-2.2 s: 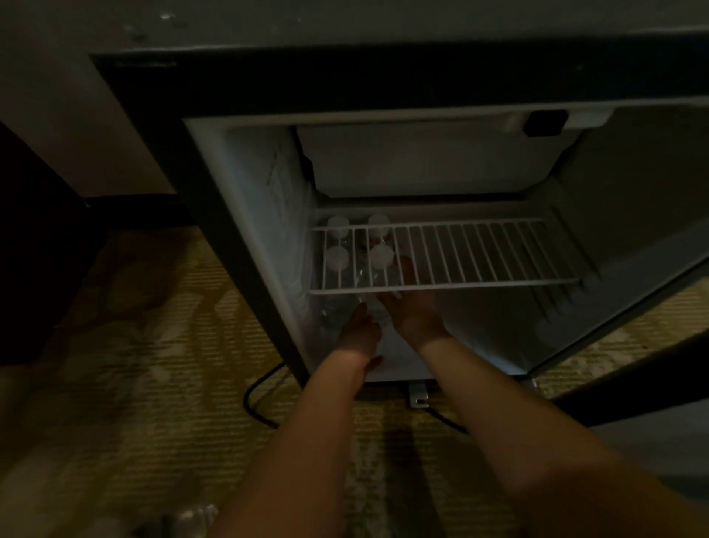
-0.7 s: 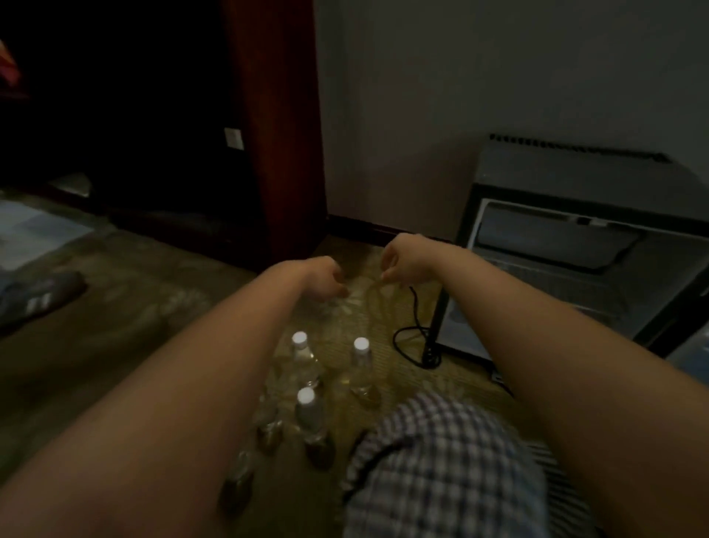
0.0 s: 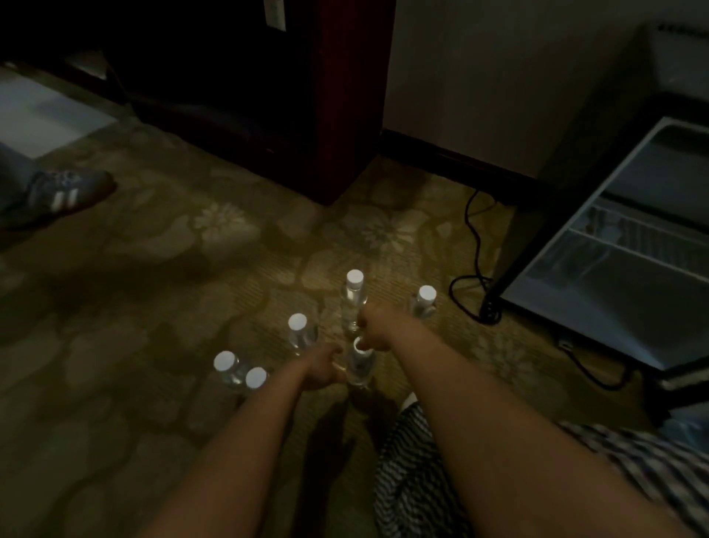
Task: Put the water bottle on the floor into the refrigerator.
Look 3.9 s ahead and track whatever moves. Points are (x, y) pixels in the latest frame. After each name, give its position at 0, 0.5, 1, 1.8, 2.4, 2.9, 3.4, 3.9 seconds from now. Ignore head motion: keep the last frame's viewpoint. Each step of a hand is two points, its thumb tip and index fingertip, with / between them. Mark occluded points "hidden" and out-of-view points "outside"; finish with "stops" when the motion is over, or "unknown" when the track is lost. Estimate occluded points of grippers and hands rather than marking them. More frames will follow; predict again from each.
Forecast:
clear water bottle with white cap and red label: (360, 362) (358, 362) (371, 351) (682, 276) outside (673, 293) (616, 307) (602, 301)
left hand: (351, 374)/(347, 345) (370, 381)/(360, 345) (390, 377)/(380, 340) outside outside outside (636, 309)/(634, 295) (607, 301)/(607, 289)
right hand: (360, 341)/(358, 325) (356, 353)/(357, 342) (375, 331)/(368, 317) outside outside outside (639, 285)/(637, 272) (613, 282)/(619, 271)

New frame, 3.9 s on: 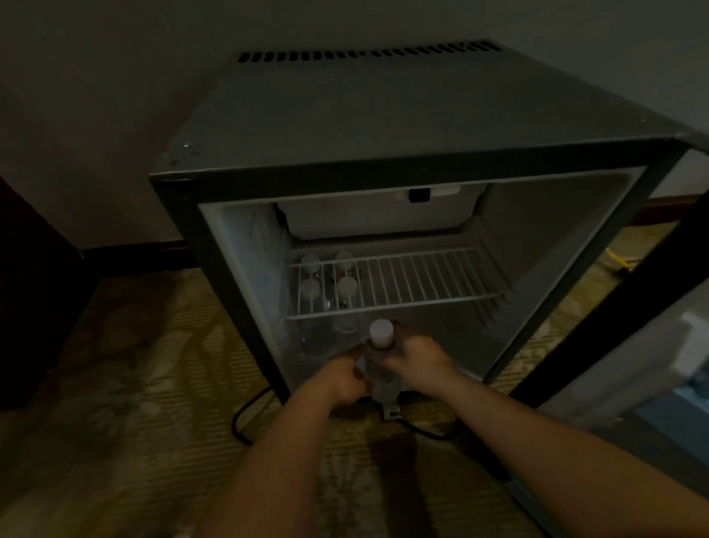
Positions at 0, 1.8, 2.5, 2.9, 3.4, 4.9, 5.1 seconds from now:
clear water bottle with white cap and red label: (382, 363) (379, 277) stops
clear water bottle with white cap: outside outside outside outside outside (180, 417) (340, 379)
left hand: (375, 378)/(376, 351) (385, 324)/(390, 337) (322, 345)/(312, 348) (80, 482)/(91, 451) outside (201, 502)/(172, 328) (414, 494)/(329, 308)
right hand: (367, 354)/(374, 326) (396, 320)/(394, 328) (366, 354)/(364, 345) (172, 462)/(187, 434) outside/(127, 536) outside/(89, 316) (267, 258)/(314, 215)

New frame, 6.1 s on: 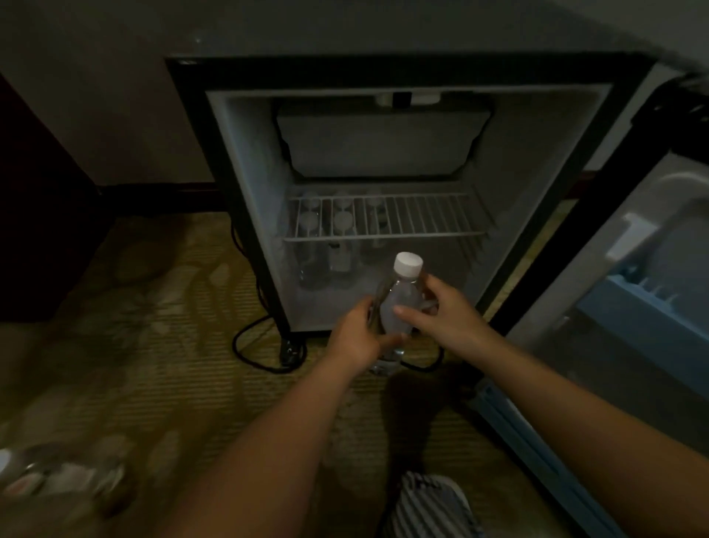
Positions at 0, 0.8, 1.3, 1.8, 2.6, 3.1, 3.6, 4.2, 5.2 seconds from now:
clear water bottle with white cap: (395, 313) (385, 272) (374, 247) stops
left hand: (411, 333)/(393, 300) (379, 287)/(374, 280) (367, 278)/(368, 277) (367, 290)/(369, 295) (303, 272)/(299, 290) outside outside outside outside
right hand: (390, 307)/(395, 275) (382, 278)/(389, 256) (369, 255)/(381, 240) (368, 270)/(385, 255) (319, 260)/(332, 263) unknown

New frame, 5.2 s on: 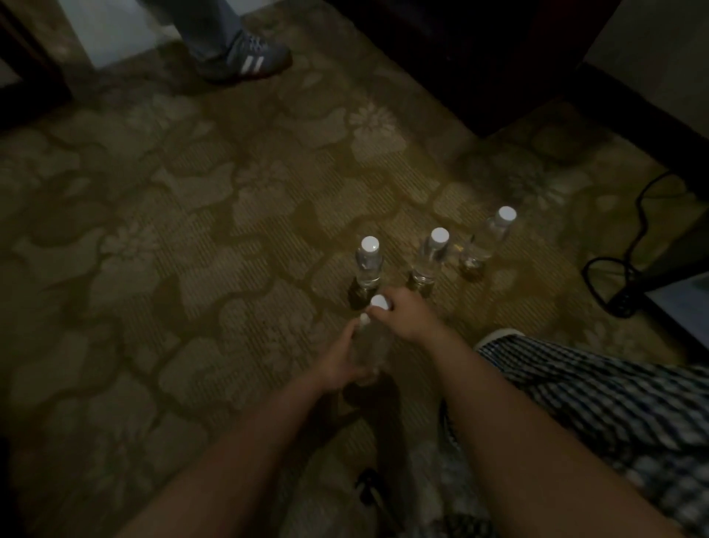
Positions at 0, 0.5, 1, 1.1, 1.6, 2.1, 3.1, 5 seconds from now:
clear water bottle with white cap: (371, 338) (419, 319) (607, 302) (685, 295) outside outside outside outside
left hand: (381, 373)/(365, 316) (433, 356)/(419, 309) (673, 367)/(626, 265) outside outside outside outside outside
right hand: (367, 305)/(371, 301) (423, 278)/(434, 290) outside outside unknown

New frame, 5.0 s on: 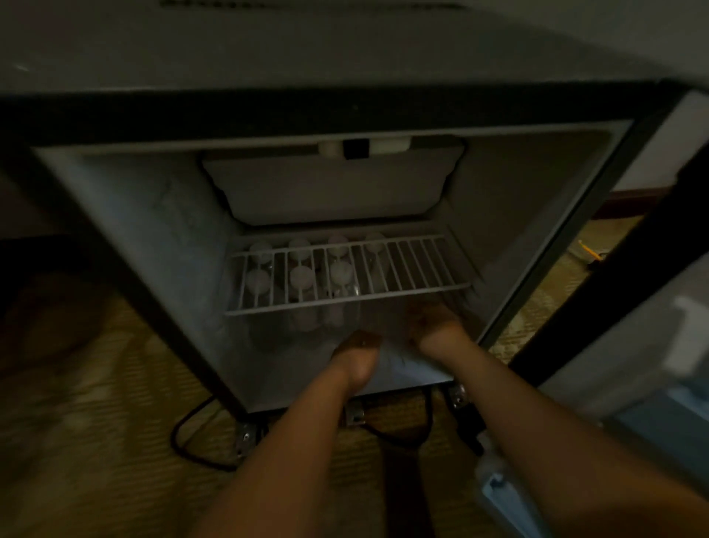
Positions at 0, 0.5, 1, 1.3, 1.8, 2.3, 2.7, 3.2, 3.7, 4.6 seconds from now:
clear water bottle with white cap: outside outside outside outside outside outside outside hidden hidden (308, 483)
left hand: (375, 334)/(375, 339) (233, 336)/(224, 343) unknown
right hand: (412, 314)/(409, 311) (302, 327)/(311, 334) unknown

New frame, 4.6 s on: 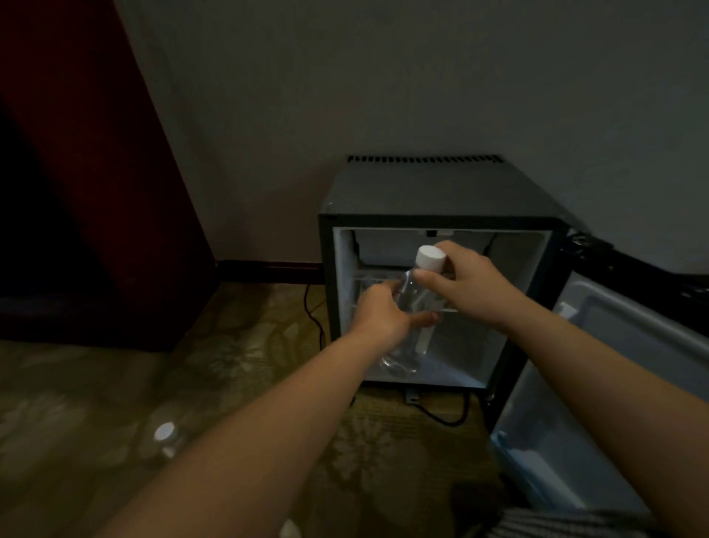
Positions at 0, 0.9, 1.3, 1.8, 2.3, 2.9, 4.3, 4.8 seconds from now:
clear water bottle with white cap: (413, 312) (439, 324) (439, 347) (434, 345) (440, 332) (439, 318) hidden hidden
left hand: (440, 313)/(411, 281) (459, 327)/(443, 316) (442, 344)/(434, 334) (424, 345)/(425, 342) (433, 338)/(430, 333) (429, 336)/(424, 334) (86, 418)/(91, 419) outside
right hand: (412, 270)/(418, 258) (438, 296)/(452, 298) (433, 326)/(444, 321) (430, 328)/(437, 325) (437, 320)/(447, 321) (434, 324)/(444, 323) (142, 399)/(157, 386) outside

